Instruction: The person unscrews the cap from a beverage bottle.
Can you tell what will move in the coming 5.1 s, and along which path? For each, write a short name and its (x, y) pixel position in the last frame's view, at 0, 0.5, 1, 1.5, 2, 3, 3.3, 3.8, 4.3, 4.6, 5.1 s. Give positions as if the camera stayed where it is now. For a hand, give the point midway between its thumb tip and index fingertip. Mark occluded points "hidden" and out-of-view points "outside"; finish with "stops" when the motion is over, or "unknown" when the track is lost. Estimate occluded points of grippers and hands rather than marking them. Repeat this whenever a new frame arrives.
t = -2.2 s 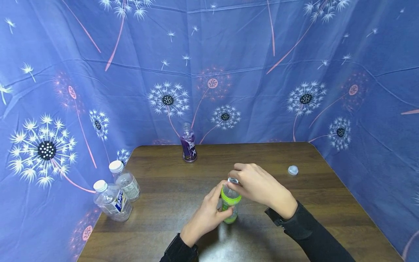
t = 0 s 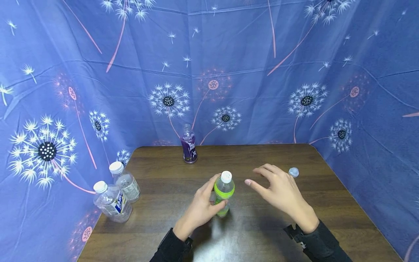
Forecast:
clear bottle with green label: (223, 194) (204, 178) (188, 167) (173, 159) (161, 154) (150, 156) stops
white cap of green-label bottle: (227, 176) (204, 159) (186, 147) (168, 140) (156, 136) (142, 139) stops
left hand: (226, 189) (205, 173) (186, 161) (170, 153) (157, 149) (143, 152) (142, 152) (142, 151) (144, 146) (157, 143) (176, 143)
right hand: (252, 179) (268, 185) (277, 190) (283, 195) (287, 200) (290, 204) (289, 206) (286, 205) (288, 203) (288, 203) (292, 206)

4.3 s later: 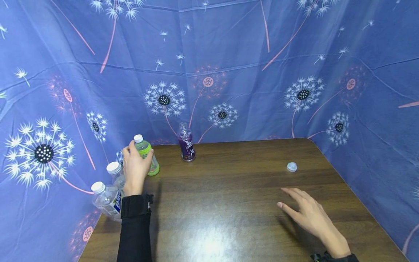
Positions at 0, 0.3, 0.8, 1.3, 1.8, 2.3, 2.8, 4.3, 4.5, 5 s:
clear bottle with purple label: (187, 143) (187, 143) (187, 143) (187, 143) (187, 143) (186, 143) (190, 146) (225, 189) stops
left hand: (141, 145) (152, 142) (173, 141) (181, 136) (183, 133) (183, 133) (190, 137) (227, 182) (229, 187) (231, 186)
right hand: (284, 198) (284, 198) (289, 201) (290, 203) (288, 204) (285, 203) (275, 200) (251, 193) (251, 193) (260, 185)

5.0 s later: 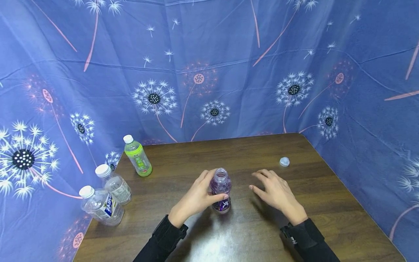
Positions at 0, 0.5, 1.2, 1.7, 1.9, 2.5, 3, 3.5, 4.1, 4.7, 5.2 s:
translucent pale blue bottle cap: (284, 162) (283, 162) (282, 162) (281, 162) (281, 162) (277, 157) (266, 154) (249, 155) (226, 167) (221, 170) (222, 171)
right hand: (254, 182) (270, 165) (281, 162) (284, 163) (284, 163) (278, 157) (267, 153) (249, 153) (224, 167) (217, 172) (218, 172)

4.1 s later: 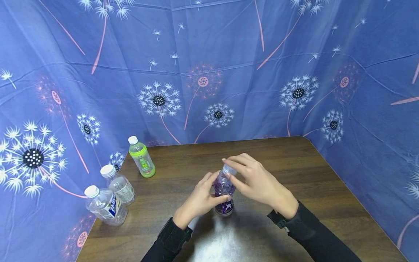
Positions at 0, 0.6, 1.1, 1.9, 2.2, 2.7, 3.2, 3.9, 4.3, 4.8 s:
right hand: (227, 169) (220, 174) (221, 174) (223, 183) (224, 182) (219, 180) (218, 178) (225, 182) stops

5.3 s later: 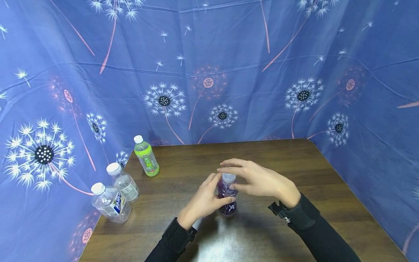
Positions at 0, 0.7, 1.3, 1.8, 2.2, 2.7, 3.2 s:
clear bottle with purple label: (228, 194) (203, 182) (166, 168) (152, 168) (152, 170) (150, 169) (148, 168)
translucent pale blue bottle cap: (228, 176) (200, 161) (158, 149) (145, 150) (144, 152) (142, 153) (139, 151)
left hand: (232, 188) (205, 172) (163, 160) (147, 159) (147, 161) (144, 161) (142, 160)
right hand: (226, 180) (239, 174) (249, 182) (254, 184) (266, 183) (282, 184) (291, 187)

